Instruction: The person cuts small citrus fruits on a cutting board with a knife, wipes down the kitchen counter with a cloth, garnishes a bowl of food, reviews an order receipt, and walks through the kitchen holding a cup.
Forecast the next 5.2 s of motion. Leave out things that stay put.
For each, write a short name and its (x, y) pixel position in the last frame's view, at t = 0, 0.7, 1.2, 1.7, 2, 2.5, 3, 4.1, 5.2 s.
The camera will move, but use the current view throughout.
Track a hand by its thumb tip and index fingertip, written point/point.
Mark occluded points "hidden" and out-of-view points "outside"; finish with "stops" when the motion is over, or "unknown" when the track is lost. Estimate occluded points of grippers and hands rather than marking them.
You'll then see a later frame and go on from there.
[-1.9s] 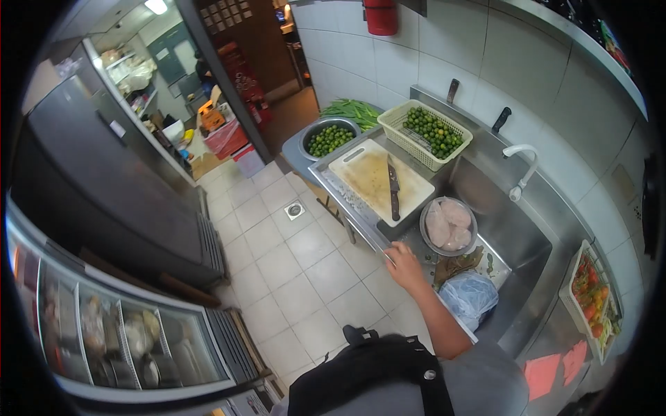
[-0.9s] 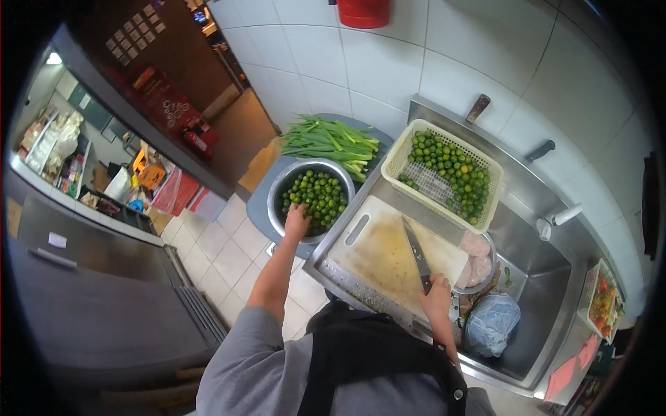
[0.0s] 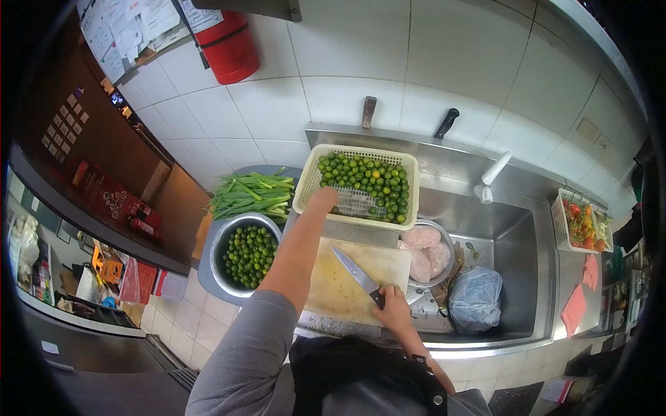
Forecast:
black-handled kitchen knife: (359, 277) (360, 274) (341, 276) (344, 280) (350, 278) (362, 309) (362, 290) (333, 289) (357, 279)
small green citrus fruit: hidden (316, 225) (316, 280) (316, 289) (307, 289) (289, 280) (316, 287) (324, 286) hidden
left hand: (329, 204)/(331, 200) (312, 228)/(316, 213) (320, 283)/(318, 273) (319, 290)/(314, 284) (309, 291)/(305, 287) (290, 282)/(289, 271) (314, 289)/(312, 281) (322, 289)/(320, 284) (319, 195)/(319, 193)
right hand: (376, 305)/(384, 290) (376, 299)/(383, 281) (354, 304)/(354, 288) (357, 305)/(358, 291) (363, 302)/(361, 290) (388, 328)/(378, 317) (381, 321)/(375, 303) (350, 313)/(344, 294) (371, 308)/(367, 289)

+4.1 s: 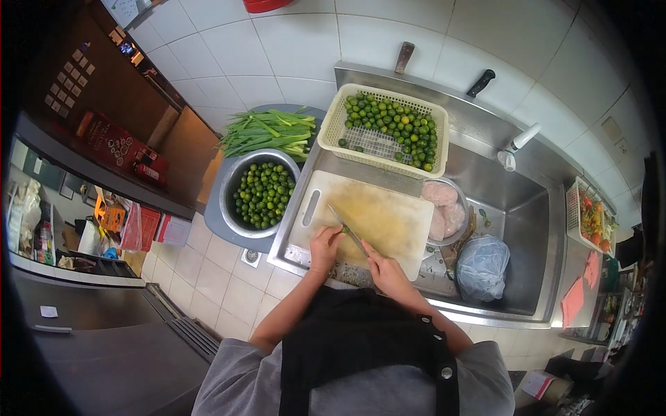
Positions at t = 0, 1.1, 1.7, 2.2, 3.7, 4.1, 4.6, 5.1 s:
black-handled kitchen knife: (352, 233) (375, 224) (378, 224) (384, 231) (369, 241) (368, 243) (355, 228) (381, 221)
small green citrus fruit: (341, 142) hidden (366, 124) (362, 198) (351, 232) (354, 230) (352, 230) hidden
left hand: (342, 232)/(340, 225) (345, 133)/(345, 132) (367, 128)/(368, 118) (364, 203)/(359, 193) (353, 235)/(351, 226) (354, 232)/(351, 225) (352, 232)/(350, 225) (292, 189)/(286, 174)
right hand: (371, 259)/(366, 237) (393, 256)/(390, 234) (396, 254)/(394, 233) (398, 260)/(398, 240) (386, 270)/(385, 249) (385, 273)/(383, 253) (371, 255)/(369, 236) (398, 254)/(398, 232)

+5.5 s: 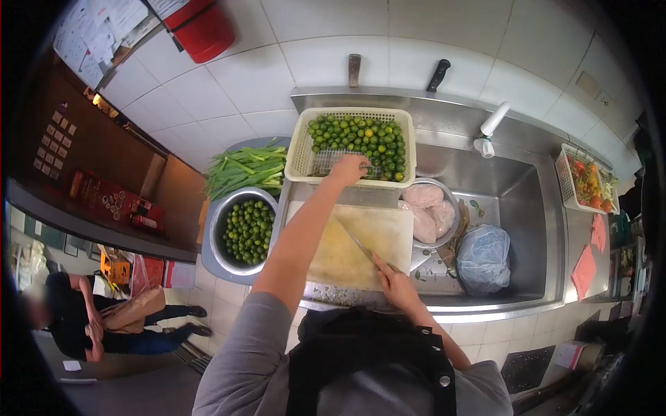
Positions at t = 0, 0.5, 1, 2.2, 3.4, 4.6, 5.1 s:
black-handled kitchen knife: (359, 243) (360, 243) (360, 246) (348, 260) (329, 245) (361, 246) (360, 246)
small green citrus fruit: (368, 170) (377, 151) (338, 206) (331, 250) (334, 251) hidden hidden
small green citrus fruit: (328, 174) (328, 174) (328, 174) (328, 174) (328, 174) hidden (341, 153)
left hand: (365, 165)/(367, 157) (377, 154)/(379, 145) (337, 210)/(338, 198) (331, 253)/(330, 244) (331, 253)/(328, 247) (327, 173)/(332, 168) (342, 158)/(341, 145)
right hand: (381, 273)/(376, 251) (381, 270)/(378, 249) (380, 271)/(376, 251) (368, 285)/(364, 264) (349, 268)/(343, 246) (384, 276)/(378, 254) (384, 275)/(378, 254)

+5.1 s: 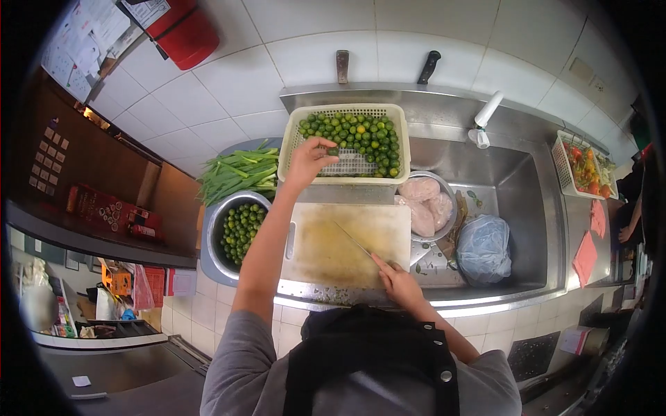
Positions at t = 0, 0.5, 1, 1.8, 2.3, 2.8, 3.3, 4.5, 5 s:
black-handled kitchen knife: (358, 245) (363, 244) (364, 245) (364, 241) (377, 248) (373, 241) (359, 253) (348, 244) (363, 241)
small green citrus fruit: (333, 152) (329, 219) (334, 255) (335, 247) (337, 246) (342, 244) (341, 257) (325, 249) hidden
left hand: (334, 158)/(333, 144) (329, 225)/(327, 212) (337, 258)/(331, 254) (340, 250)/(337, 241) (346, 248)/(341, 242) (349, 246)/(343, 244) (344, 263)/(341, 253) (326, 253)/(322, 246) (318, 153)/(316, 143)

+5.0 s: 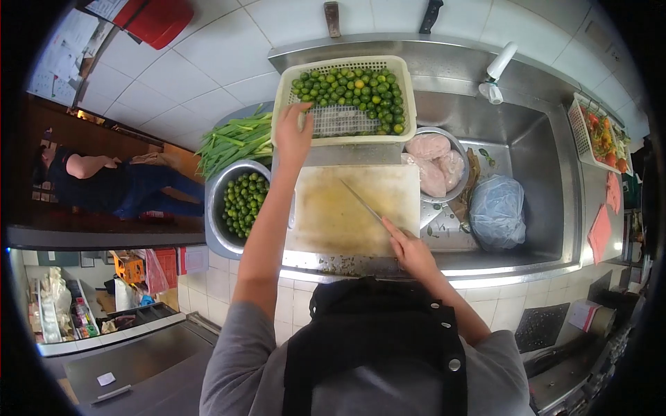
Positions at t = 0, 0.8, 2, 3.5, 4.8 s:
black-handled kitchen knife: (367, 207) (369, 206) (355, 231) (353, 215) (365, 207)
small green citrus fruit: hidden (316, 130) (342, 223) (343, 224) hidden
left hand: (310, 112)/(307, 102) (316, 135)/(315, 127) (342, 228)/(339, 217) (343, 226)/(337, 217) (326, 101)/(335, 93)
right hand: (394, 239)/(387, 215) (394, 237)/(388, 213) (381, 258)/(374, 234) (376, 245)/(370, 221) (389, 236)/(383, 212)

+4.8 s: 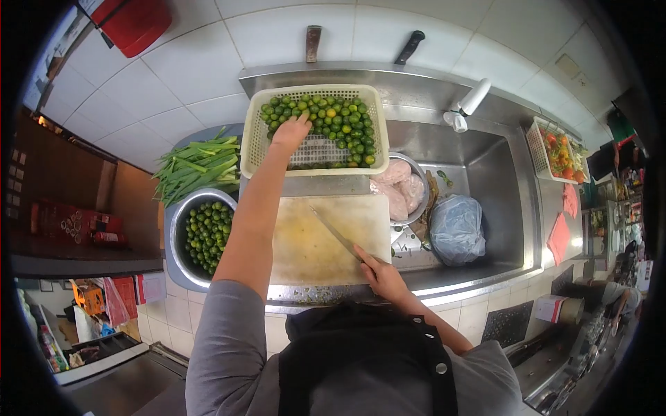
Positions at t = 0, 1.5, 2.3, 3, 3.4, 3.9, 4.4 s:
black-handled kitchen knife: (340, 238) (338, 239) (339, 241) (341, 242) (342, 243) (344, 252) (341, 259)
left hand: (297, 129)/(306, 121) (316, 259)/(313, 245) (307, 263)/(308, 243) (305, 264)/(308, 245) (311, 259)/(310, 245) (321, 256)/(318, 245) (325, 254)/(321, 245)

